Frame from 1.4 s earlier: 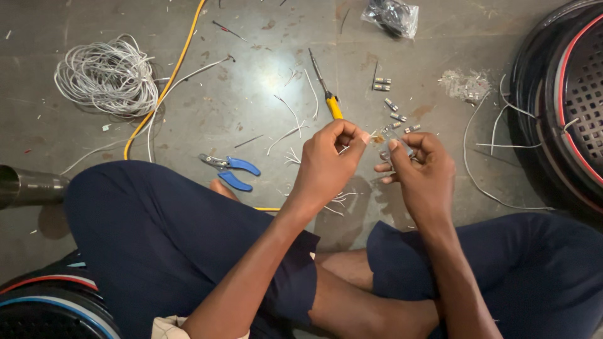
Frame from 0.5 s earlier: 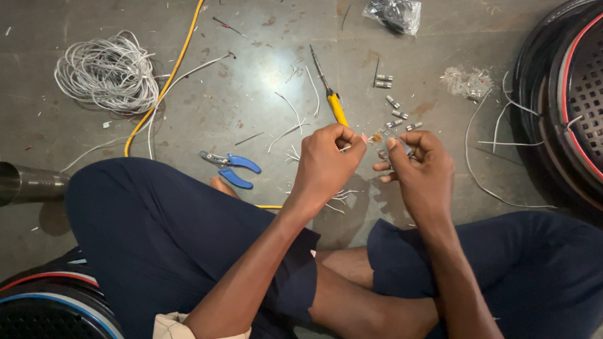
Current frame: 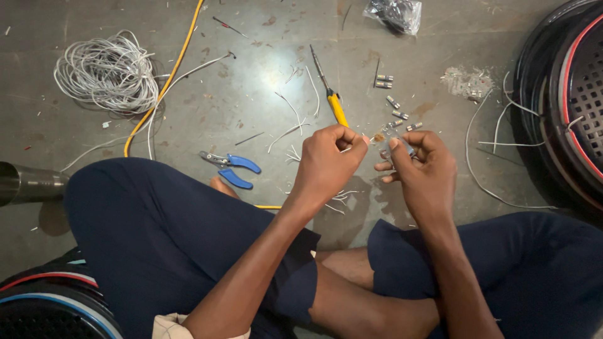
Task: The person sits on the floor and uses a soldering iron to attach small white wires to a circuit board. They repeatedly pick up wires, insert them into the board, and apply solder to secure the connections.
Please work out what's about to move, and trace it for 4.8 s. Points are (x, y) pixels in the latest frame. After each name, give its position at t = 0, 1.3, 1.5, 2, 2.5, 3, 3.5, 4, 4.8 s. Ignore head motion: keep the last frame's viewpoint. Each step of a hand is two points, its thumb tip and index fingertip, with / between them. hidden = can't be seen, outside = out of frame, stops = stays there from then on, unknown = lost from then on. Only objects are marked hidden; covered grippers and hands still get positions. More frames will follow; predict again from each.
small white circuit board: (390, 143) (405, 137) (406, 137) (403, 137) (400, 137) (397, 138) (392, 142) stops
short white wire: hidden hidden hidden (299, 109) (326, 131) (344, 121) (357, 139) stops
left hand: (365, 138)/(357, 148) (320, 160)/(320, 150) (322, 146)/(323, 140) (309, 105)/(309, 108) (329, 117)/(330, 120) (350, 124)/(352, 131) (371, 132)/(367, 126) (369, 135)/(366, 132) (368, 136)/(361, 133)
right hand: (394, 142)/(396, 139) (410, 135)/(412, 132) (410, 136)/(412, 134) (410, 135)/(411, 134) (405, 137)/(408, 133) (401, 139)/(403, 137) (397, 141)/(400, 137) (392, 141)/(394, 141) (391, 142)/(393, 140)

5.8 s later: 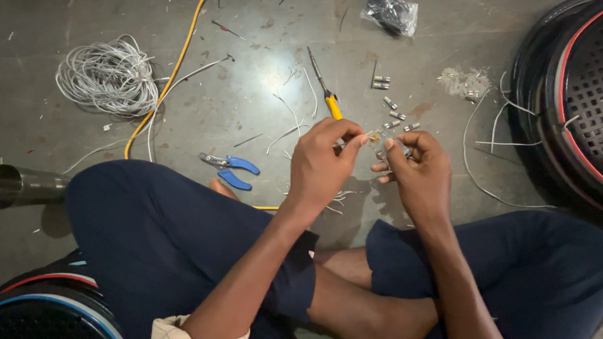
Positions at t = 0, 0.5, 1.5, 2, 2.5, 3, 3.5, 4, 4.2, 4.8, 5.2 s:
left hand: (364, 138)/(360, 133) (365, 147)/(359, 148) (366, 149)/(358, 150) (368, 147)/(360, 148) (366, 141)/(356, 141) (369, 138)/(356, 137) (363, 134)/(353, 135) (360, 130)/(353, 133) (359, 131)/(354, 134) (358, 133)/(354, 132) (357, 132)/(351, 136)

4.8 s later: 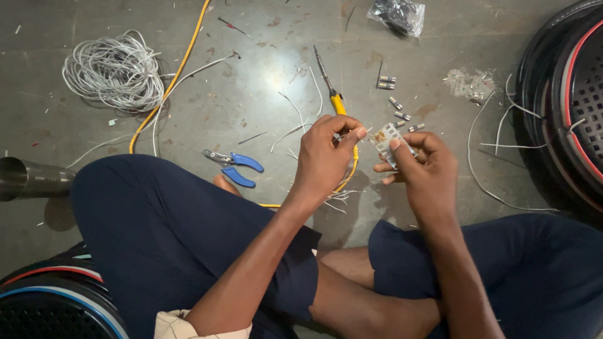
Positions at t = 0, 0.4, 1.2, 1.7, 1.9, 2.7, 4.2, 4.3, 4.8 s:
small white circuit board: (392, 145) (391, 146) (385, 152) (386, 152) (389, 153) (397, 152) (388, 155) (390, 154) (408, 145)
short white wire: (347, 137) (345, 139) (347, 149) stops
left hand: (362, 131)/(358, 130) (361, 130)/(355, 134) (367, 133)/(371, 145) (370, 134)/(372, 145) (369, 137)/(370, 148) (373, 138)/(375, 151) (366, 134)/(363, 148) stops
right hand: (396, 143)/(396, 142) (396, 143)/(392, 142) (392, 146)/(383, 149) (396, 145)/(386, 148) (397, 147)/(388, 147) (398, 146)/(393, 139) (387, 150)/(384, 149) (388, 149)/(386, 148) (410, 139)/(404, 139)

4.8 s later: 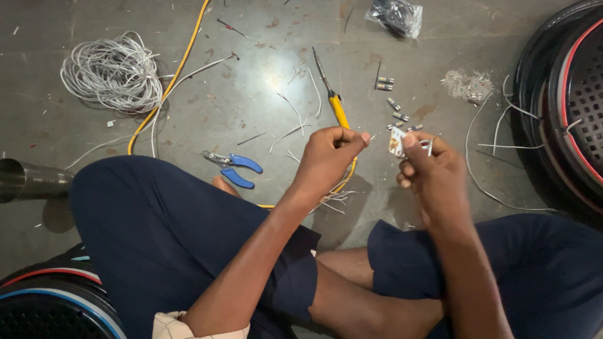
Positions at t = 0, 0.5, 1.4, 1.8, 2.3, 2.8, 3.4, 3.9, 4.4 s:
small white circuit board: (408, 145) (424, 141) (408, 144) (397, 150) (398, 149) (398, 149) (398, 149) (402, 147) (396, 148)
short white wire: (351, 151) (334, 172) hidden hidden hidden hidden hidden hidden hidden
short white wire: hidden hidden (327, 132) (355, 138) (354, 150) (354, 152) (355, 150) (358, 153) (357, 157)
left hand: (367, 137)/(361, 150) (340, 169)/(339, 165) (337, 139)/(330, 132) (359, 139)/(361, 138) (367, 149)/(365, 148) (368, 149)/(365, 147) (367, 147)/(364, 145) (368, 148)/(359, 154) (370, 155)/(359, 163)
right hand: (410, 139)/(404, 138) (427, 134)/(419, 135) (408, 139)/(408, 136) (394, 145)/(402, 137) (394, 144)/(401, 137) (395, 143)/(402, 136) (396, 143)/(403, 136) (400, 143)/(408, 133) (395, 143)/(401, 134)

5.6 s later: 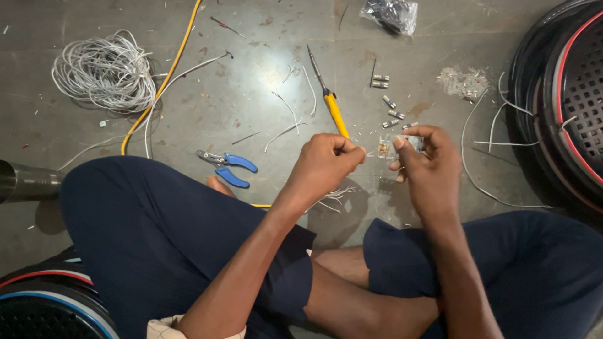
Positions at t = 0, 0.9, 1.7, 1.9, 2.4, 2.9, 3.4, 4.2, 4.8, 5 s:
short white wire: (356, 155) (357, 159) (353, 158) (344, 160) (311, 166) hidden hidden hidden hidden hidden
short white wire: (291, 109) (291, 109) (291, 109) (291, 109) (291, 109) (297, 123) (304, 152) (345, 142) (355, 148) (355, 149)
left hand: (361, 153)/(355, 163) (366, 155)/(361, 167) (359, 155)/(356, 171) (350, 158)/(348, 165) (319, 152)/(310, 151) (301, 147)/(293, 142) (309, 153)/(295, 149) (361, 134)/(361, 127) (372, 143)/(369, 139) (372, 143)/(368, 140)

